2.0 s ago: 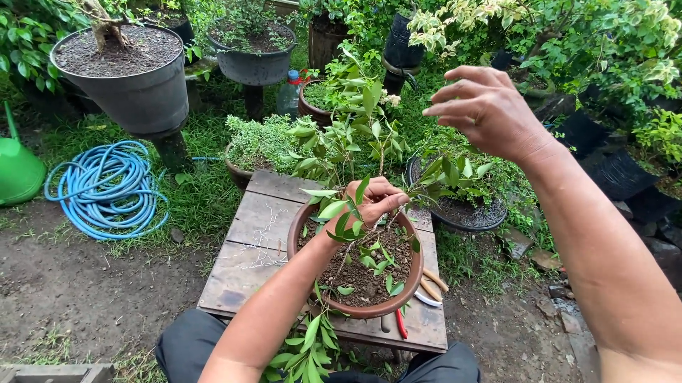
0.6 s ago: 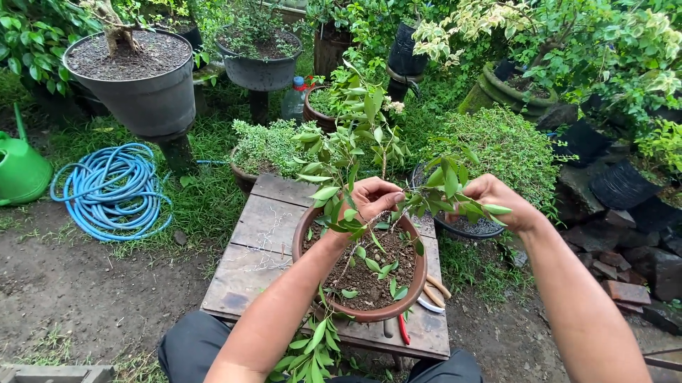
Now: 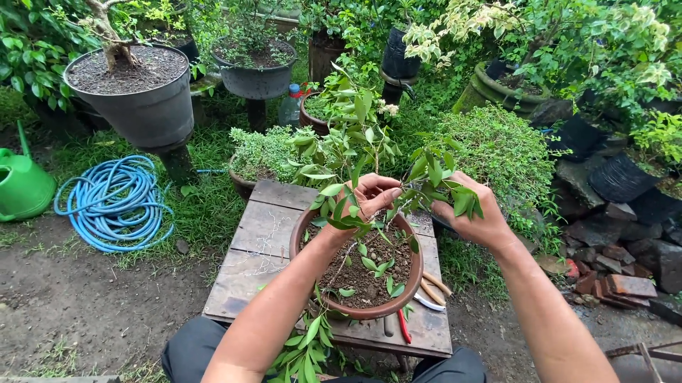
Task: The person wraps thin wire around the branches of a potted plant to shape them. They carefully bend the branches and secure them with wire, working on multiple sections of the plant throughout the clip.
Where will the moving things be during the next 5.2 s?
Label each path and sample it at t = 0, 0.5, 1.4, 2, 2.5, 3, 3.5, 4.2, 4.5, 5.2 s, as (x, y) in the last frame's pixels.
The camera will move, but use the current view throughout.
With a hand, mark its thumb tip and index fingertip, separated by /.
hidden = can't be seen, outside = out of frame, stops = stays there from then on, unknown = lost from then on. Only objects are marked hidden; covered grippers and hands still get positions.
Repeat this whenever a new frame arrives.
leafy branch of potted plant: (428, 183) (423, 164) (426, 168) (426, 171) (434, 176) (424, 170) (414, 177) (415, 192) stops
right hand: (424, 203)/(428, 187) (423, 198)/(419, 178) (415, 186)/(409, 183) (417, 189)/(414, 189) (425, 200)/(423, 196) (422, 188)/(419, 190) (417, 181)/(417, 178) (410, 178)/(406, 179) (411, 176)/(408, 176) (415, 187)/(409, 189)

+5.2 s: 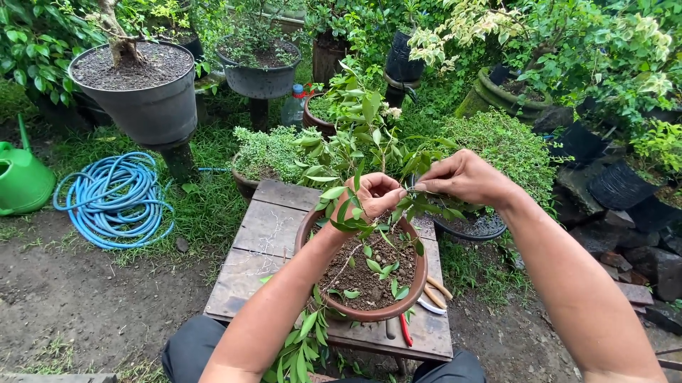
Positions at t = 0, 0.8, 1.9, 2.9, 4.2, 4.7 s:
thin silver wire: (415, 191) (416, 197) (420, 174) (415, 180) stops
leafy branch of potted plant: (424, 191) (424, 167) (418, 170) (419, 168) (416, 171) (410, 170)
left hand: (405, 195)/(402, 192) (406, 189)/(403, 176) (409, 194)/(408, 180) (411, 192)/(409, 182) (412, 193)/(408, 183) (407, 195)/(404, 175)
right hand: (422, 190)/(416, 191) (466, 163)/(465, 155) (424, 174)/(415, 176) (421, 179)/(428, 170) (427, 175)/(415, 173) (421, 171)/(414, 174)

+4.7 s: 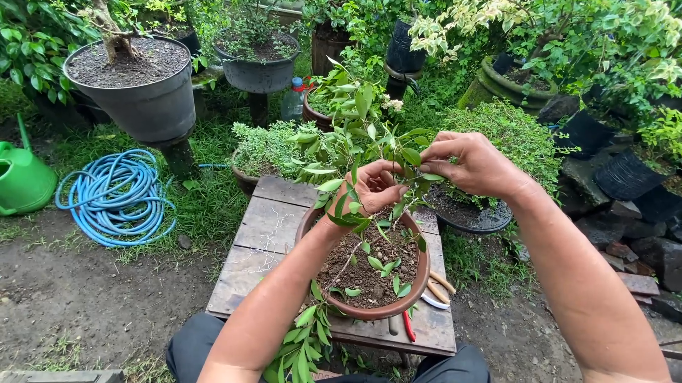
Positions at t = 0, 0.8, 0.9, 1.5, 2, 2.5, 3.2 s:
right hand: (424, 166)/(417, 170) (423, 172)/(414, 172) (424, 174)/(413, 175) (440, 157)/(428, 144) (436, 175)/(423, 171) (424, 175)/(420, 171) (434, 180)/(428, 182)

